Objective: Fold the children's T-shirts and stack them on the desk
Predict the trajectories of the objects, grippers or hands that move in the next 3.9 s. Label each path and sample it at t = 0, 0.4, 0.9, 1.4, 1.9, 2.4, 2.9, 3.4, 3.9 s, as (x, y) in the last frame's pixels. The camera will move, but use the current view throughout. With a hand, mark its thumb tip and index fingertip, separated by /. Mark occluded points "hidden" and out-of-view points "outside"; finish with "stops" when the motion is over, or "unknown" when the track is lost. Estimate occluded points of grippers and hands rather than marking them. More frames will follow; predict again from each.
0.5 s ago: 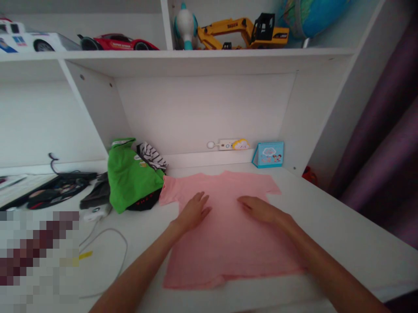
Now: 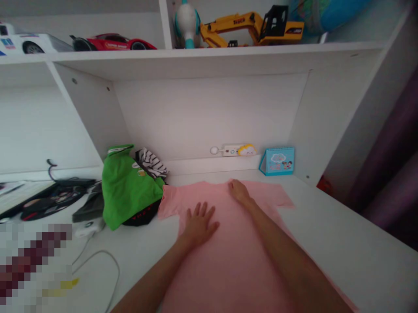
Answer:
pink T-shirt with black lettering: (232, 239) (231, 236) (231, 241) (235, 239) (232, 244) (245, 245) (251, 244) (250, 242) (243, 246)
left hand: (218, 223)/(214, 208) (214, 219)/(208, 203) (203, 211)/(201, 201) (169, 191)/(168, 195) (157, 184)/(156, 188) (195, 166)/(196, 169) (223, 175)/(223, 178) (216, 197)/(212, 189) (213, 197)/(209, 188)
right hand: (230, 186)/(230, 184) (223, 188)/(230, 180) (212, 216)/(215, 201) outside/(162, 311) outside/(153, 312) (233, 290)/(234, 291) (244, 296)/(247, 301) (222, 303)/(218, 270) unknown

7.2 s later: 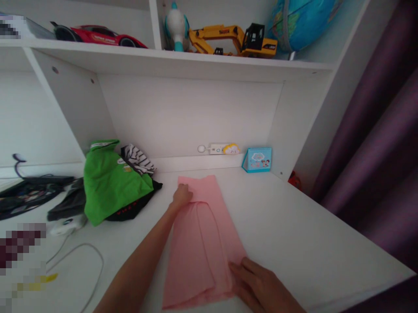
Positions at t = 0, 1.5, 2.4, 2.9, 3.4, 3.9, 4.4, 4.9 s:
pink T-shirt with black lettering: (201, 242) (199, 228) (199, 238) (204, 242) (203, 251) (203, 222) (203, 219) (204, 192)
left hand: (190, 191)/(190, 185) (199, 199)/(193, 190) (201, 198)/(198, 189) outside/(199, 266) (162, 282)/(172, 277) (179, 200)/(176, 204) (178, 198)/(178, 195) (177, 173)/(176, 168)
right hand: (239, 285)/(228, 271) (182, 185)/(182, 182) (219, 283)/(211, 246) outside/(238, 277) (262, 264)/(253, 266) (221, 196)/(218, 197) (218, 196)/(221, 195) (226, 170)/(226, 165)

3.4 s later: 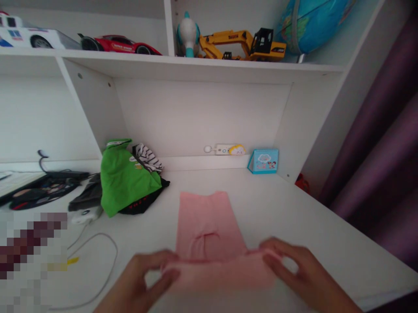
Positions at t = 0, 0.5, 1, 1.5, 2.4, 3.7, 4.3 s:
pink T-shirt with black lettering: hidden (207, 213) (207, 212) (209, 187) (211, 229) (202, 220) (205, 215)
left hand: (173, 267)/(181, 265) (186, 198)/(183, 201) (185, 196)/(184, 192) (185, 171)/(184, 166) (208, 203)/(209, 195) (195, 216)/(184, 201) (181, 216)/(176, 205)
right hand: (266, 258)/(257, 261) (226, 195)/(224, 196) (224, 195)/(226, 195) (232, 169)/(232, 165) (218, 208)/(215, 198) (208, 205)/(209, 193) (225, 212)/(226, 208)

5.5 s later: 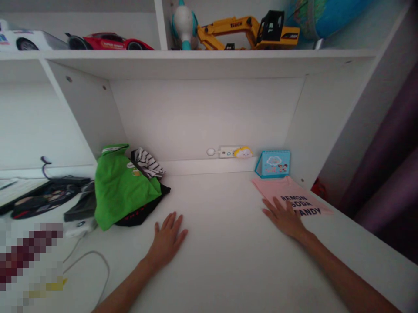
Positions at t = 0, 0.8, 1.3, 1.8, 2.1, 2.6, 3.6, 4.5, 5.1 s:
pink T-shirt with black lettering: (292, 196) (301, 199) stops
green T-shirt with beer mug print: (123, 188) (125, 186) (129, 178) (174, 220) (187, 190) (239, 172) (228, 143) (223, 244) (224, 257)
left hand: (185, 231)/(182, 217) (120, 175)/(105, 176) (149, 189)/(148, 187) (190, 241)/(203, 216) (193, 161)/(195, 142) (182, 103)/(184, 112) (85, 49)/(108, 80) (207, 223)/(202, 204) (202, 244)/(198, 220)
right hand: (265, 212)/(265, 201) (258, 223)/(257, 215) (258, 221)/(257, 213) (238, 232)/(229, 228) (232, 136)/(227, 135) (287, 55)/(267, 91) (365, 51)/(339, 72) (232, 212)/(235, 198) (241, 236)/(244, 213)

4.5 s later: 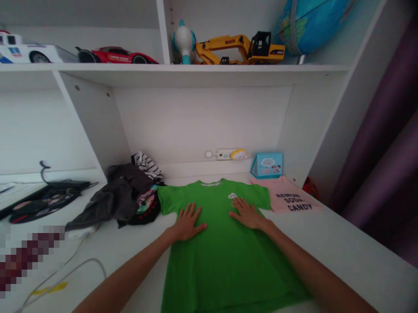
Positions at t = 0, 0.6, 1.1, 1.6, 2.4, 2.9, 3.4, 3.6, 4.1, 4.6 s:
green T-shirt with beer mug print: (222, 242) (223, 253) (224, 252) (225, 247) (224, 178) (224, 137) (231, 250) (229, 252) (226, 243) (227, 240)
left hand: (207, 222)/(202, 204) (202, 241)/(198, 219) unknown
right hand: (230, 212)/(233, 199) (239, 233)/(241, 212) outside (176, 263)/(163, 266) unknown

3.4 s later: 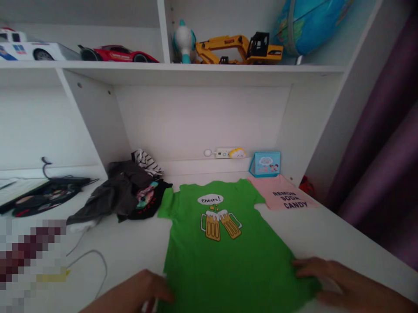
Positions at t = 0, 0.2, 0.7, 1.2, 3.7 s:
left hand: outside/(170, 301) (196, 226)/(199, 218) unknown
right hand: (316, 287)/(299, 270) (276, 221)/(269, 223) (243, 187)/(244, 188) (257, 180)/(253, 173) (195, 285)/(192, 287)

